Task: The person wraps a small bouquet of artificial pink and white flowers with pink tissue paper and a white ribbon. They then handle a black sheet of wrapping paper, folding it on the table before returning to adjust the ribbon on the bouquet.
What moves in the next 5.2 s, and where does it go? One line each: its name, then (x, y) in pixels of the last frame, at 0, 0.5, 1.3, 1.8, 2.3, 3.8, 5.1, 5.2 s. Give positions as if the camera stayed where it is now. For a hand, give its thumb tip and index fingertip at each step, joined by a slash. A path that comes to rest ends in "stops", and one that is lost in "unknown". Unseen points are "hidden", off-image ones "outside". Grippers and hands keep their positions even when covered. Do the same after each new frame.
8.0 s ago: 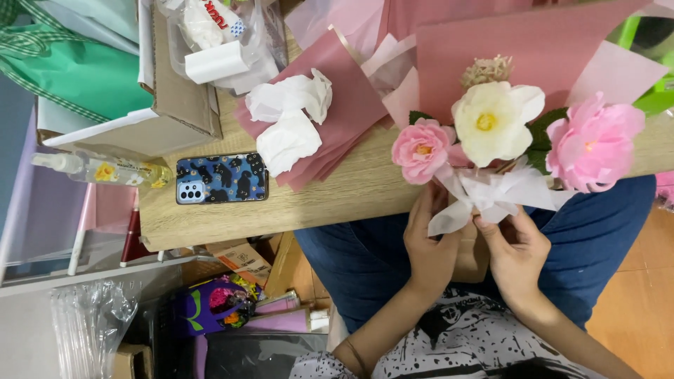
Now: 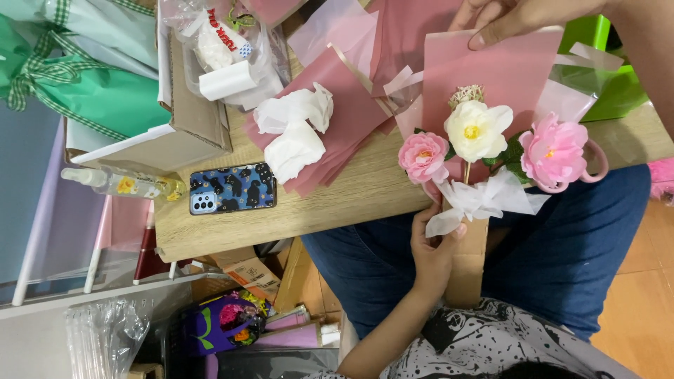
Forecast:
pink and white flower bouquet on cardboard stem: (476, 163) (476, 163) (480, 159) (501, 167) (497, 161) (502, 164) (516, 158) (504, 168)
folded translucent pink paper: (406, 103) (404, 103) (382, 77) (415, 81) (417, 84) (411, 92) (435, 93) (419, 98)
left hand: (465, 227)/(440, 210) (464, 229)/(441, 212) (469, 229)/(445, 213) (484, 243)/(456, 220) (478, 235)/(453, 215) (489, 231)/(459, 208) (487, 229)/(466, 203) (491, 232)/(465, 206)

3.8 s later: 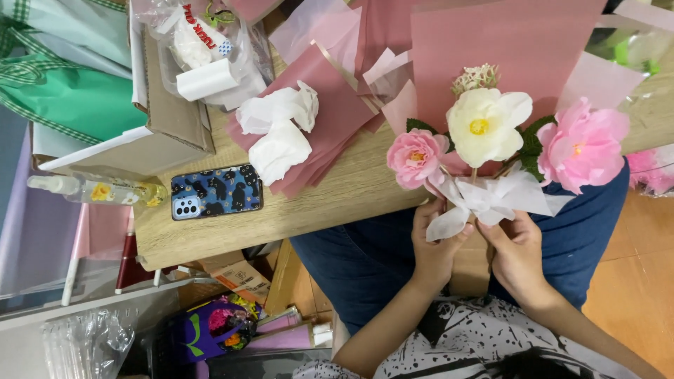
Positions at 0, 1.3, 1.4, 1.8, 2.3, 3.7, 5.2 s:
pink and white flower bouquet on cardboard stem: (484, 160) (498, 154) (487, 163) (498, 158) (508, 163) (459, 101) (432, 43)
folded translucent pink paper: (393, 89) (417, 90) (401, 95) (411, 92) (431, 88) (365, 71) (365, 71)
left hand: (473, 227)/(444, 204) (472, 225)/(450, 200) (475, 228)/(450, 202) (435, 208)/(446, 206) (449, 209)/(449, 209) (459, 201)/(422, 165) (324, 69)/(321, 43)
right hand: (481, 218)/(490, 207) (487, 215)/(502, 199) (485, 222)/(502, 205) (490, 220)/(501, 201) (490, 221)/(502, 205) (465, 174)/(471, 154) (372, 93)/(366, 80)

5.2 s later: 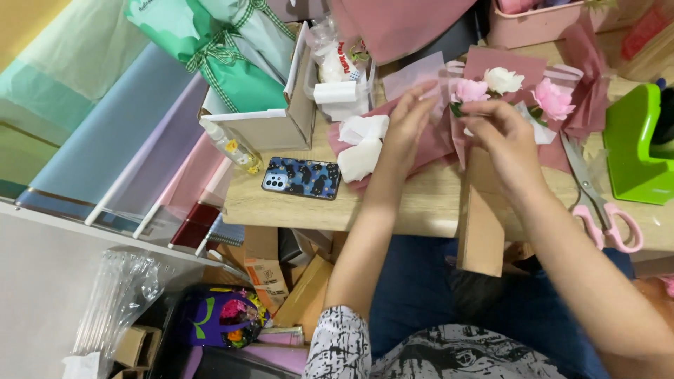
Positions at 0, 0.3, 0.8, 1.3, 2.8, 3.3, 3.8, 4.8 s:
black wrapping sheet with gold border: (453, 44) (453, 44) outside outside (461, 157) (461, 157) (461, 157) (434, 141)
black wrapping sheet with gold border: hidden hidden hidden hidden outside outside outside (449, 121)
large dusty pink wrapping sheet: (398, 23) outside outside outside outside outside outside outside
left hand: (433, 99)/(435, 83) (407, 32)/(397, 16) outside outside (448, 9)/(469, 4) outside (484, 31)/(493, 23) (446, 184)/(426, 162)
right hand: (468, 120)/(465, 111) (433, 73)/(429, 60) (381, 20)/outside (433, 13)/(409, 8) outside outside outside (481, 154)/(510, 112)

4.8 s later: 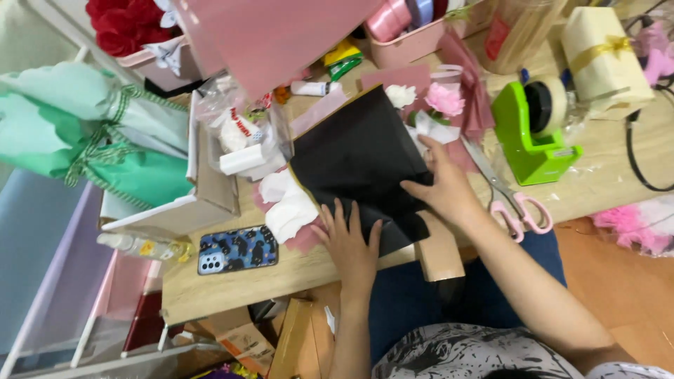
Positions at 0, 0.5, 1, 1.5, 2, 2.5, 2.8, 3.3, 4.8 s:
black wrapping sheet with gold border: (358, 174) (475, 206) (593, 177) outside outside outside outside outside outside
black wrapping sheet with gold border: (360, 163) (499, 189) (649, 144) outside outside outside outside outside outside
left hand: (379, 220)/(355, 203) (442, 222)/(406, 189) (597, 201)/(543, 159) outside outside outside outside outside outside
right hand: (399, 186)/(412, 139) (554, 220)/(545, 192) outside outside outside outside outside outside outside

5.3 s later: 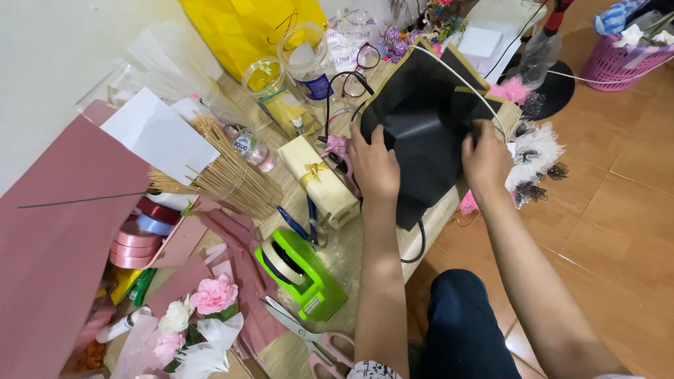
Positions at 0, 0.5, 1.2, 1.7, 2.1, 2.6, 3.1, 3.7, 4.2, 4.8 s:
pink and white flower bouquet on cardboard stem: (198, 332) (198, 332) (198, 332) (198, 332) (203, 335) outside outside (227, 363) (263, 329) outside
black wrapping sheet with gold border: (427, 132) (432, 132) (382, 193) hidden hidden hidden hidden hidden hidden hidden
black wrapping sheet with gold border: (427, 128) (432, 130) (381, 192) hidden hidden hidden hidden hidden hidden hidden
left hand: (391, 152)/(379, 127) (391, 152)/(370, 126) (422, 293)/(394, 264) outside outside outside outside outside outside outside
right hand: (472, 136)/(478, 126) (465, 134)/(491, 135) (363, 273)/(380, 233) outside outside outside outside outside outside outside

